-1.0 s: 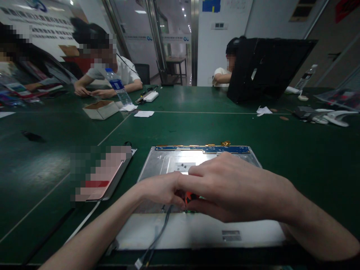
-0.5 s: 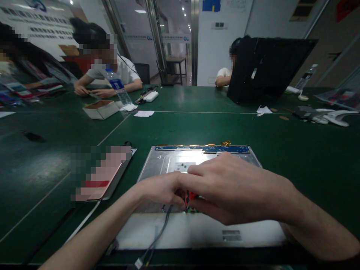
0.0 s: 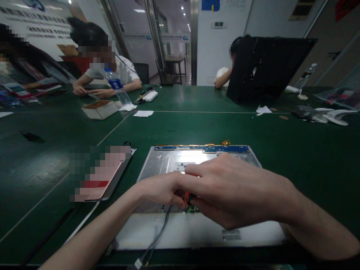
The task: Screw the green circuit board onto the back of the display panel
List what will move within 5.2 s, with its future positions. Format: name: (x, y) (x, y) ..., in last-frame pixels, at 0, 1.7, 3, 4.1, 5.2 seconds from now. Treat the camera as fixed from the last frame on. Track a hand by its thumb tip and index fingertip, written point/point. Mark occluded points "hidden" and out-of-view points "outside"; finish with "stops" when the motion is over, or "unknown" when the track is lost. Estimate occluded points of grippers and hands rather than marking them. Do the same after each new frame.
right hand: (197, 200)/(184, 196) (196, 204)/(187, 195) (191, 205)/(184, 198) (192, 204)/(183, 196) (193, 200)/(184, 197)

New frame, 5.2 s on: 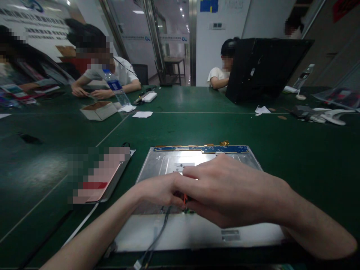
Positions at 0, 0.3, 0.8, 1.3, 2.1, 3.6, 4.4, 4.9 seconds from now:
right hand: (192, 202)/(183, 198) (188, 204)/(182, 197) (197, 208)/(184, 201) (196, 207)/(185, 202) (190, 207)/(184, 199) (186, 208)/(182, 197) (198, 209)/(184, 203) (197, 206)/(186, 202)

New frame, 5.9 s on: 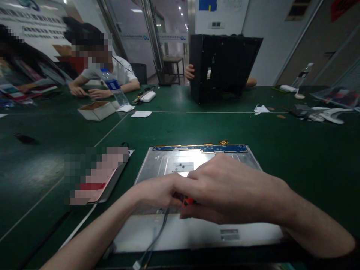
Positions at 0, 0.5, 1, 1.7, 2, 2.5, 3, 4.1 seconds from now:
left hand: (180, 209)/(186, 207) (181, 208)/(185, 207) (181, 207)/(187, 206) (182, 208)/(189, 207) (180, 208)/(186, 208) (181, 206)/(188, 203) (178, 206)/(185, 206) (175, 203)/(181, 205)
right hand: (185, 214)/(180, 197) (186, 214)/(185, 196) (190, 206)/(183, 198) (187, 214)/(182, 199) (190, 214)/(185, 199) (189, 209)/(183, 200) (190, 207)/(182, 201) (180, 218)/(178, 198)

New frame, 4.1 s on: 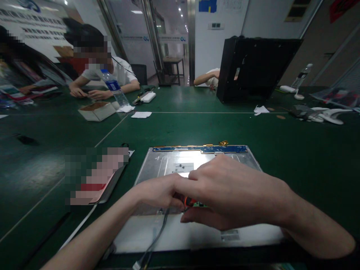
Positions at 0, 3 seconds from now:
right hand: (186, 220)/(184, 199) (193, 214)/(181, 201)

